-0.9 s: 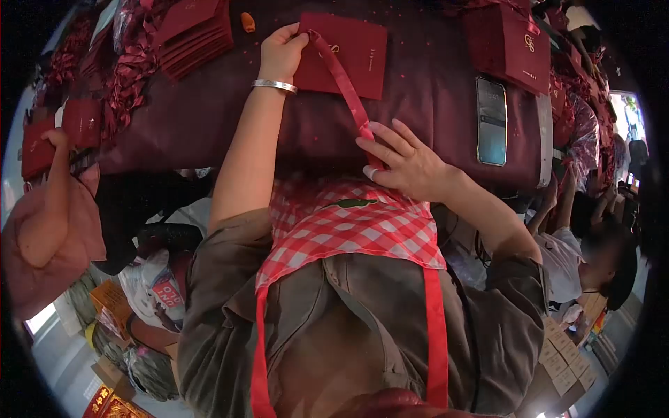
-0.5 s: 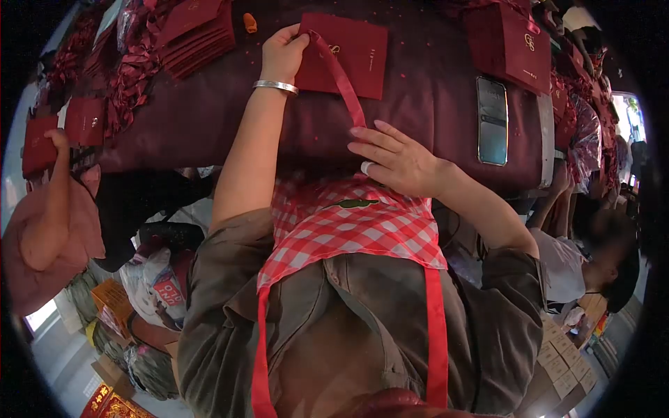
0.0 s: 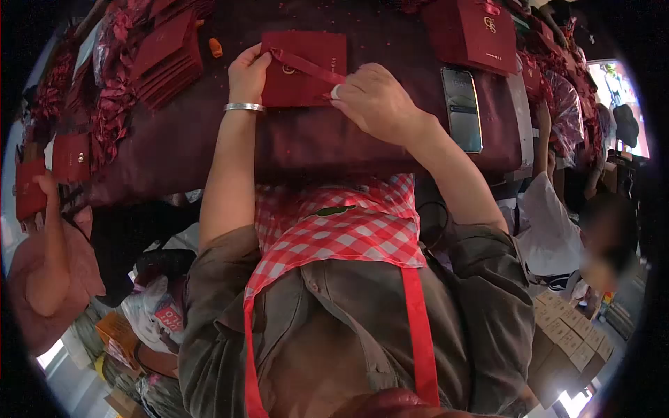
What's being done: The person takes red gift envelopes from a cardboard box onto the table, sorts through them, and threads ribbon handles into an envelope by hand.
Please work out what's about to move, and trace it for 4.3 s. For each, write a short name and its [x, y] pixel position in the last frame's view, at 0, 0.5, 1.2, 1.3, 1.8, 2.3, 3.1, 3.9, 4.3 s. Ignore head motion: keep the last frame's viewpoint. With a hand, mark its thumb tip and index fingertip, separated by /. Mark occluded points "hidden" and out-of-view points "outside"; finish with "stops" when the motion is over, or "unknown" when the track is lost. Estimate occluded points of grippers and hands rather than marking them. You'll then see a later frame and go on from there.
red gift envelope with gold emblem: [304, 69] [301, 80] [303, 84] [304, 83] [298, 80] [298, 80] [299, 79] [300, 74] [295, 74]
red satin ribbon: [319, 72] [290, 77] [293, 73] [292, 72] [316, 72] [320, 71] [326, 70] [330, 65] [327, 64]
left hand: [270, 50]/[271, 41] [258, 67]/[262, 62] [275, 101]/[272, 99] [275, 98]/[274, 98] [263, 88]/[263, 89] [263, 90]/[266, 91] stops
right hand: [337, 105]/[345, 100] [300, 76]/[295, 66] [311, 85]/[303, 78] [309, 86]/[299, 77] [288, 102]/[289, 96] [287, 96]/[290, 92] [273, 98]/[281, 95] stops

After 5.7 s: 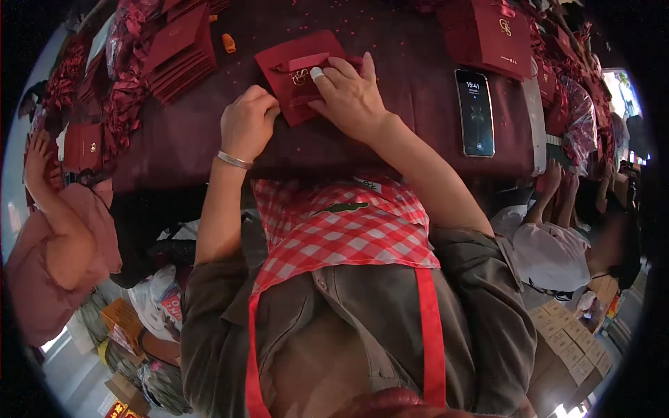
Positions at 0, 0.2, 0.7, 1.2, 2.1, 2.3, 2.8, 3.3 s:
red satin ribbon: [314, 63] [266, 110] [275, 104] [301, 63] [301, 85] [299, 89] [295, 88] [281, 91]
left hand: [278, 108]/[274, 107] [241, 121]/[237, 116] [266, 74]/[258, 64] [277, 68]/[275, 55] [260, 81]/[258, 81] [258, 86]/[256, 85] [235, 98]/[232, 92] [243, 103]/[239, 102]
right hand: [316, 102]/[316, 72] [315, 102]/[317, 73] [318, 101]/[315, 73] [318, 103]/[311, 71] [320, 107]/[340, 37] [319, 108]/[338, 39] unknown

